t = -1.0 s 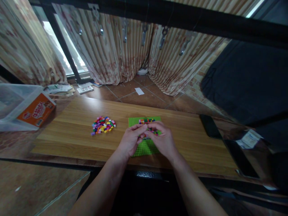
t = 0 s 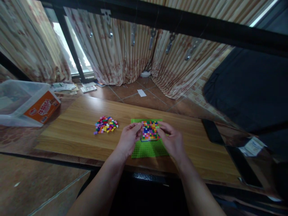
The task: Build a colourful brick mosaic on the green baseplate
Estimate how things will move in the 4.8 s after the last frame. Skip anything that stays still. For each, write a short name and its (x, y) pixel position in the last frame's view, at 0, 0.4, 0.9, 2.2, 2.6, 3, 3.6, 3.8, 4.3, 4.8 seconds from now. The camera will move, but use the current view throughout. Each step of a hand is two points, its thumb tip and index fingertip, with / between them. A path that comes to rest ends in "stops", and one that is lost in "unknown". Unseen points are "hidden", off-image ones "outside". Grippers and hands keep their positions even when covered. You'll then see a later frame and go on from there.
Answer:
left hand: (146, 124)/(142, 129) (146, 124)/(142, 129) (146, 124)/(143, 129) (148, 130)/(149, 131) (146, 130)/(148, 131) (146, 131)/(149, 131) (145, 131)/(149, 131) (145, 132)/(149, 131) (148, 126)/(145, 131) (151, 125)/(148, 134)
right hand: (157, 129)/(156, 124) (154, 131)/(152, 133) (155, 131)/(151, 132) (153, 132)/(150, 133) (151, 129)/(149, 130) (151, 129)/(149, 129) (152, 125)/(152, 120) (150, 125)/(152, 120) (155, 123)/(152, 121) (148, 130)/(144, 129)

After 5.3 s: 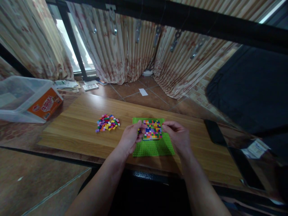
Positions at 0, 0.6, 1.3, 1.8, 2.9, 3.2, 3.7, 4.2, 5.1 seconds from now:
small pale brick: hidden hidden hidden hidden (143, 133) (145, 132) (157, 127) (153, 125) hidden
left hand: (144, 120)/(146, 128) (144, 122)/(147, 128) (143, 123)/(147, 129) (143, 124)/(147, 129) (138, 118)/(145, 118) (139, 119)/(146, 118) (142, 125)/(145, 126) (150, 128)/(153, 132) (150, 129)/(154, 133)
right hand: (162, 126)/(162, 126) (156, 129)/(152, 130) (158, 125)/(159, 122) (156, 127)/(157, 122) (143, 135)/(142, 134) (147, 133)/(144, 134) (158, 128)/(154, 129) (155, 129)/(150, 125) (155, 126)/(156, 122)

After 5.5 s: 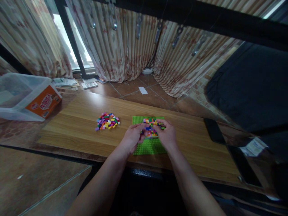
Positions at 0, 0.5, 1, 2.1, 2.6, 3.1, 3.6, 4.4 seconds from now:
small violet brick: hidden hidden (146, 129) (154, 126) (152, 127) stops
left hand: (146, 126)/(150, 127) (137, 117)/(145, 118) (139, 117)/(150, 119) (152, 128)/(150, 130) (143, 122)/(145, 124) (144, 122)/(144, 124) (144, 123)/(144, 126) (154, 128)/(152, 131)
right hand: (155, 125)/(155, 121) (158, 122)/(155, 120) (145, 129)/(142, 127) (154, 126)/(152, 126) (153, 128)/(152, 127) (152, 126)/(153, 125) (151, 126)/(155, 124) (154, 128)/(151, 127)

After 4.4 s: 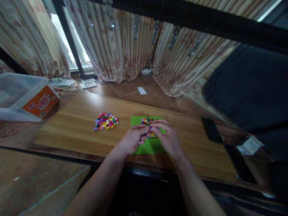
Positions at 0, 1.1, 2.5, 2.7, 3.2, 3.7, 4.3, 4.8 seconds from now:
small magenta brick: hidden hidden (141, 130) (147, 126) (149, 127) (158, 126) (158, 124) (151, 127)
left hand: (152, 128)/(151, 131) (145, 123)/(145, 125) (137, 115)/(145, 118) (140, 117)/(145, 122) (152, 126)/(149, 132) (148, 122)/(146, 127) stops
right hand: (152, 127)/(149, 127) (154, 128)/(155, 127) (142, 132)/(140, 132) (149, 127)/(147, 128) (150, 128)/(146, 128) (159, 124)/(158, 126) (159, 125)/(156, 125) (152, 129)/(149, 130)

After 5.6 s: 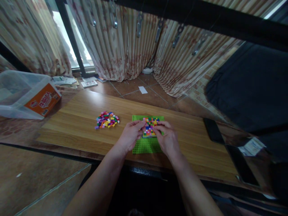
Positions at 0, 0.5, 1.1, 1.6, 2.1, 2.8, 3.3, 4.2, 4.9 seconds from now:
small magenta brick: (153, 128) (154, 128) (151, 127) (151, 128) (158, 124) (151, 127) hidden hidden hidden
small yellow brick: hidden hidden hidden hidden hidden hidden hidden (146, 127) (153, 120)
left hand: (149, 121)/(146, 127) (150, 122)/(146, 127) (154, 124)/(151, 130) (155, 126)/(149, 130) (145, 120)/(146, 125) (145, 120)/(145, 125) (145, 121)/(145, 125) (135, 113)/(150, 118) (148, 124)/(147, 126)
right hand: (153, 128)/(150, 129) (155, 129)/(151, 128) (152, 129)/(148, 125) (152, 129)/(150, 129) (159, 126)/(155, 124) (152, 128)/(150, 128) (154, 129)/(149, 129) (147, 127)/(143, 126) (156, 122)/(151, 121)

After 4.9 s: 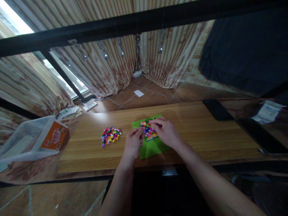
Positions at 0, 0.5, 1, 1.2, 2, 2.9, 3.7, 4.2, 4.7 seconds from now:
small yellow brick: (150, 122) (145, 123) (144, 124) hidden hidden hidden hidden hidden hidden
small dark purple brick: hidden hidden hidden hidden hidden hidden (144, 131) (152, 122) (148, 129)
left hand: (145, 128)/(146, 130) (144, 130)/(146, 129) (144, 132)/(148, 129) (144, 132)/(147, 128) (145, 132)/(148, 128) (130, 125)/(138, 123) (129, 123)/(145, 122) (139, 126)/(143, 127) (146, 131)/(150, 132)
right hand: (153, 124)/(148, 124) (148, 126)/(144, 126) (150, 128)/(141, 122) (151, 125)/(145, 118) (149, 124)/(149, 119) (153, 120)/(149, 119) (146, 131)/(142, 132) (154, 123)/(150, 123) (150, 128)/(146, 132)

